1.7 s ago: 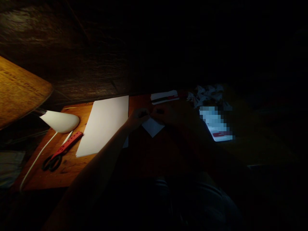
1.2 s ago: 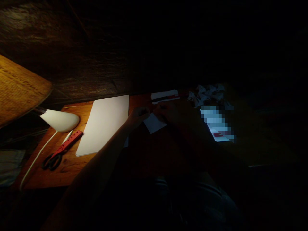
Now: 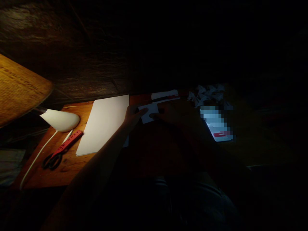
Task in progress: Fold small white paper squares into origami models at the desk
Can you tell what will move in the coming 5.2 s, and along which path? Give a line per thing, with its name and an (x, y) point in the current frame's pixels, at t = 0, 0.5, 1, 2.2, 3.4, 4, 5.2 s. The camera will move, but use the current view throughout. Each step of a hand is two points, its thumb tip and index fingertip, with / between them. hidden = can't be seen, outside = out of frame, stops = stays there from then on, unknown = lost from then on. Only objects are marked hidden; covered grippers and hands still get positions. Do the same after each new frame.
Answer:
small white folded paper: (149, 113) (149, 123) (148, 126) (153, 121) (151, 119) (151, 116) (151, 110)
left hand: (149, 109)/(145, 112) (148, 115)/(144, 116) (149, 116)/(147, 117) (147, 113)/(143, 115) (150, 111)/(146, 114) (146, 108)/(143, 111) (147, 111)/(146, 103)
right hand: (147, 117)/(150, 115) (148, 115)/(155, 117) (151, 116)/(153, 117) (152, 110)/(156, 113) (152, 109)/(156, 113) (149, 104)/(159, 112) (155, 103)/(160, 109)

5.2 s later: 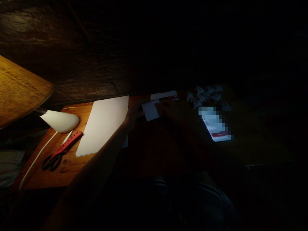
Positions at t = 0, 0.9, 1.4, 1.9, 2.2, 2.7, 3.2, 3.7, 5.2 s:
small white folded paper: (151, 110) (149, 105) (149, 113) (146, 107) (150, 105) (149, 109) (151, 112) (151, 118) (152, 110)
left hand: (146, 111)/(145, 104) (145, 105)/(145, 104) (148, 109)/(146, 108) (142, 105)/(139, 105) (145, 109)/(142, 105) (143, 109)/(141, 103) (146, 112)/(144, 105) (150, 113)/(148, 112) (147, 107)/(148, 109)
right hand: (154, 104)/(159, 109) (150, 104)/(161, 112) (151, 119)/(150, 116) (153, 108)/(156, 106) (157, 101)/(161, 102) (155, 104)/(163, 106) (156, 105)/(161, 102) (154, 108)/(158, 105) (154, 109)/(158, 106)

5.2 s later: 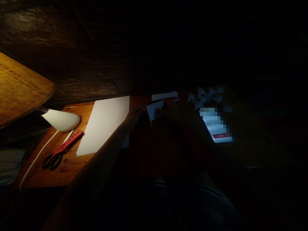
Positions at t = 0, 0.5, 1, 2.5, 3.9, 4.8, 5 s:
left hand: (148, 108)/(149, 109) (142, 107)/(149, 104) (144, 108)/(143, 106) (151, 112)/(151, 107) (150, 110)/(149, 112) (150, 109)/(150, 107) (150, 110)/(151, 109)
right hand: (155, 110)/(159, 107) (157, 105)/(162, 104) (156, 107)/(160, 102) (151, 111)/(154, 109) (148, 109)/(154, 111) (152, 107)/(156, 108) (152, 108)/(155, 108)

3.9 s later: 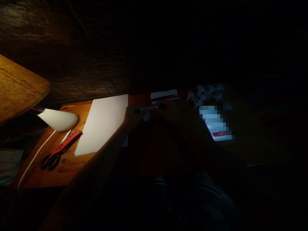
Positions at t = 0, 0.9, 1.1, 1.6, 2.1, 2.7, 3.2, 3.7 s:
right hand: (147, 108)/(153, 110) (151, 105)/(155, 106) (151, 106)/(154, 107) (149, 106)/(153, 107) (149, 107)/(153, 107) (148, 106)/(152, 104) (149, 106)/(151, 109) (150, 107)/(154, 109)

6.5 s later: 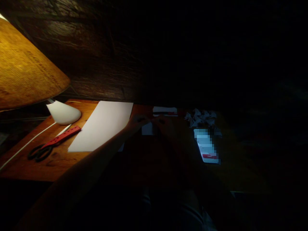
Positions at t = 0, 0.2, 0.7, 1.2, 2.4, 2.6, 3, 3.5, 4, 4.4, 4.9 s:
left hand: (152, 120)/(146, 124) (151, 120)/(148, 123) (151, 120)/(147, 122) (150, 120)/(148, 122) (148, 117)/(144, 121) (149, 118)/(145, 121) (151, 120)/(146, 121) (150, 119)/(146, 121) (149, 118)/(144, 120) (148, 116)/(143, 120) (147, 115)/(142, 119)

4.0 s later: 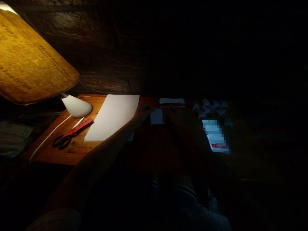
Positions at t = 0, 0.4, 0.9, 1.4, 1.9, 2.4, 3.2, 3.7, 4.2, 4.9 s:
small white folded paper: (157, 116) (155, 116) (157, 116) (155, 121) (156, 124) (156, 126) (155, 120) (155, 115) (156, 115) (155, 108)
left hand: (156, 109)/(151, 112) (155, 107)/(150, 111) (154, 107)/(149, 110) (156, 112)/(154, 114) (156, 115)/(155, 115) (155, 117)/(155, 116) (155, 113)/(152, 114) (152, 109)/(149, 110) (152, 108)/(149, 110) (151, 102)/(148, 104)
right hand: (161, 106)/(164, 113) (160, 107)/(163, 113) (162, 107)/(165, 112) (157, 112)/(159, 114) (157, 114)/(159, 115) (157, 116)/(159, 116) (160, 111)/(162, 113) (161, 107)/(161, 110) (162, 106)/(165, 111) (165, 103)/(165, 108)

